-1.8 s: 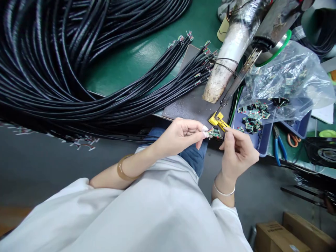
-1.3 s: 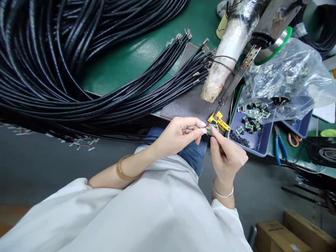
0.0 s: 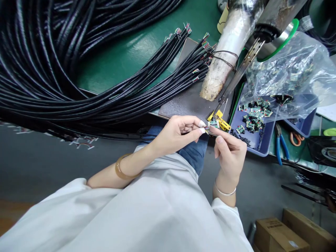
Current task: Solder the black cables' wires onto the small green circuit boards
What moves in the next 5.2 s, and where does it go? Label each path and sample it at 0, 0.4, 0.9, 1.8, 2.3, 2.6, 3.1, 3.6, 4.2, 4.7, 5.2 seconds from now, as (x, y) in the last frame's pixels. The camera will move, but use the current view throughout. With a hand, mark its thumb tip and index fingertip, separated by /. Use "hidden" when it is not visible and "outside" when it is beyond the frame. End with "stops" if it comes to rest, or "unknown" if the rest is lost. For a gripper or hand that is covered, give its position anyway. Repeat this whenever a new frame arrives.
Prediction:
black cable with stripped wires: (191, 130) (191, 127) (193, 124) (196, 116) (197, 114) (198, 113) (197, 115) (191, 126) (192, 131) (193, 127) (198, 116)
small green circuit board: (214, 125) (210, 127) (213, 122) (216, 118) (216, 117) (218, 115) (215, 117) (212, 130) (212, 130) (212, 125) (217, 118)
thin silver solder wire: (226, 109) (234, 113) (225, 107) (227, 103) (227, 102) (226, 103) (225, 104) (238, 110) (231, 110) (225, 108) (228, 103)
left hand: (206, 133)/(205, 132) (203, 131)/(199, 135) (206, 127)/(205, 131) (209, 120)/(205, 124) (208, 120)/(203, 123) (210, 120)/(205, 123) (208, 123)/(203, 127) (203, 132)/(200, 133) (206, 132)/(202, 134) (206, 128)/(202, 130) (211, 121)/(206, 122)
right hand: (215, 137)/(209, 129) (243, 143)/(262, 135) (214, 129)/(214, 131) (215, 127)/(217, 128) (216, 125)/(217, 126) (217, 125)/(218, 126) (215, 126)/(217, 129) (221, 139)/(224, 135) (217, 132)/(220, 135) (212, 133)/(213, 133) (216, 126)/(217, 127)

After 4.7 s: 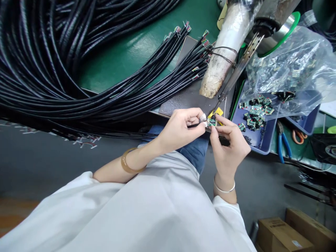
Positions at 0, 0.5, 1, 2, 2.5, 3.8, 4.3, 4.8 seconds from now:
black cable with stripped wires: (193, 125) (198, 114) (197, 114) (198, 110) (200, 108) (198, 110) (191, 127) (188, 132)
small green circuit board: (212, 122) (217, 116) (215, 117) (215, 115) (217, 115) (214, 115) (217, 130) (212, 132)
thin silver solder wire: (225, 105) (228, 101) (228, 101) (227, 100) (229, 97) (228, 98) (222, 109) (235, 101)
left hand: (206, 125)/(202, 127) (211, 118)/(206, 119) (210, 120)/(206, 121) (208, 118)/(204, 116) (211, 117)/(204, 116) (209, 118)/(203, 117) (209, 126)/(204, 128) (205, 135)/(203, 133)
right hand: (212, 131)/(213, 131) (216, 124)/(217, 124) (215, 127)/(216, 128) (214, 127)/(216, 131) (217, 126)/(218, 131) (213, 125)/(214, 131) (220, 130)/(223, 132) (218, 135)/(215, 127)

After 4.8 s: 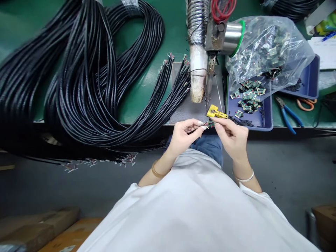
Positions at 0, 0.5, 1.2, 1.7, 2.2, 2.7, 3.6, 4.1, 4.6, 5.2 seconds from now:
black cable with stripped wires: (193, 130) (193, 130) (193, 130) (194, 120) (196, 114) (195, 114) (193, 121) (193, 125) stops
small green circuit board: (211, 125) (206, 126) (208, 128) (209, 118) (211, 113) (211, 112) (211, 119) (209, 123) (208, 121) (212, 122)
thin silver solder wire: (219, 97) (217, 97) (214, 97) (216, 101) (214, 95) (213, 94) (212, 101) (218, 96) (221, 95) (221, 92)
left hand: (206, 128)/(205, 128) (207, 130)/(202, 130) (205, 130)/(200, 132) (205, 120)/(202, 125) (208, 113)/(202, 119) (209, 111)/(204, 117) (205, 118)/(203, 120) (207, 123)/(205, 125) (204, 120)/(202, 124) (207, 122)/(204, 128)
right hand: (216, 126)/(212, 120) (210, 128)/(204, 123) (210, 123)/(215, 133) (233, 118)/(235, 113) (213, 118)/(213, 122) (213, 118)/(212, 122) (221, 120)/(222, 121) (210, 125)/(207, 124) (210, 129)/(205, 122) (211, 128)/(208, 115)

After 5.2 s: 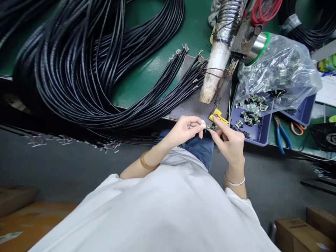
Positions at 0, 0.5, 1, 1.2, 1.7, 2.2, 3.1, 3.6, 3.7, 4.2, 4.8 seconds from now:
black cable with stripped wires: (194, 125) (194, 126) (195, 124) (195, 125) (194, 124) (197, 122) (196, 122) (197, 120) stops
small green circuit board: (213, 127) (212, 129) (211, 128) (211, 128) (210, 127) (213, 122) (214, 119) stops
thin silver solder wire: (230, 99) (228, 102) (227, 102) (227, 103) (236, 111) (229, 104) (227, 100) (225, 99) stops
left hand: (209, 126)/(204, 131) (208, 127)/(203, 133) (210, 126)/(203, 129) (209, 127)/(204, 130) (207, 126)/(203, 126) (209, 122)/(205, 120) (206, 118)/(207, 118) (207, 117)/(210, 117) stops
right hand: (211, 132)/(211, 119) (210, 132)/(208, 126) (210, 132)/(209, 123) (210, 132)/(207, 129) (251, 135)/(252, 129) (215, 125)/(215, 129) (214, 124)/(215, 126) (214, 121)/(214, 124) (214, 121)/(214, 123) (215, 124)/(215, 127) (215, 124)/(215, 126)

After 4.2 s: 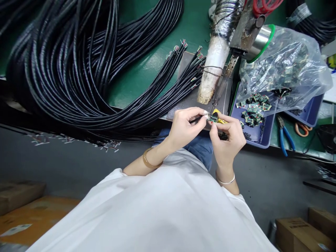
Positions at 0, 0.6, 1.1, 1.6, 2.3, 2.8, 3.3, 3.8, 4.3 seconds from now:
black cable with stripped wires: (195, 120) (195, 120) (196, 123) (192, 126) (195, 126) (196, 125) (195, 121) (195, 121) (192, 129)
small green circuit board: (213, 119) (213, 119) (213, 121) (212, 127) (211, 120) (213, 121) (214, 118) (212, 122) (213, 129)
thin silver solder wire: (225, 98) (225, 97) (224, 100) (231, 104) (228, 108) (227, 100) (221, 100) (223, 98) (236, 113)
left hand: (205, 118)/(208, 118) (207, 117)/(209, 119) (205, 122)/(205, 123) (207, 126)/(203, 131) (204, 125)/(205, 124) (206, 122)/(208, 124) (206, 118)/(208, 120) (207, 120)/(207, 122) (206, 130)/(202, 136)
right hand: (214, 125)/(214, 128) (214, 125)/(214, 127) (213, 128)/(213, 129) (231, 129)/(232, 130) (244, 128)/(250, 123) (212, 125)/(213, 130) (212, 120)/(212, 123) (211, 126)/(211, 130) (232, 145)/(229, 147)

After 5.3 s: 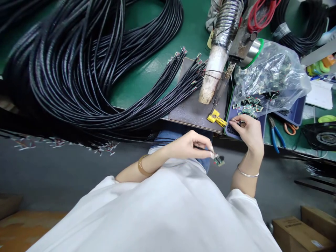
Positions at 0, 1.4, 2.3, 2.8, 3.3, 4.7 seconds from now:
black cable with stripped wires: (202, 148) (194, 128) (194, 129) (196, 127) (195, 126) (197, 118)
small green circuit board: (219, 160) (218, 127) (214, 125) (211, 122) (211, 122) (214, 116)
thin silver solder wire: (228, 98) (224, 103) (221, 104) (222, 106) (220, 104) (219, 102)
left hand: (214, 157)/(213, 158) (201, 128)/(201, 129) (206, 130)/(207, 133) (204, 125)/(206, 128) (204, 127)/(206, 126) (209, 119)/(208, 118)
right hand: (229, 122)/(231, 122) (215, 127)/(216, 127) (216, 126)/(217, 117) (229, 125)/(231, 123) (213, 126)/(215, 127) (214, 123)/(213, 125)

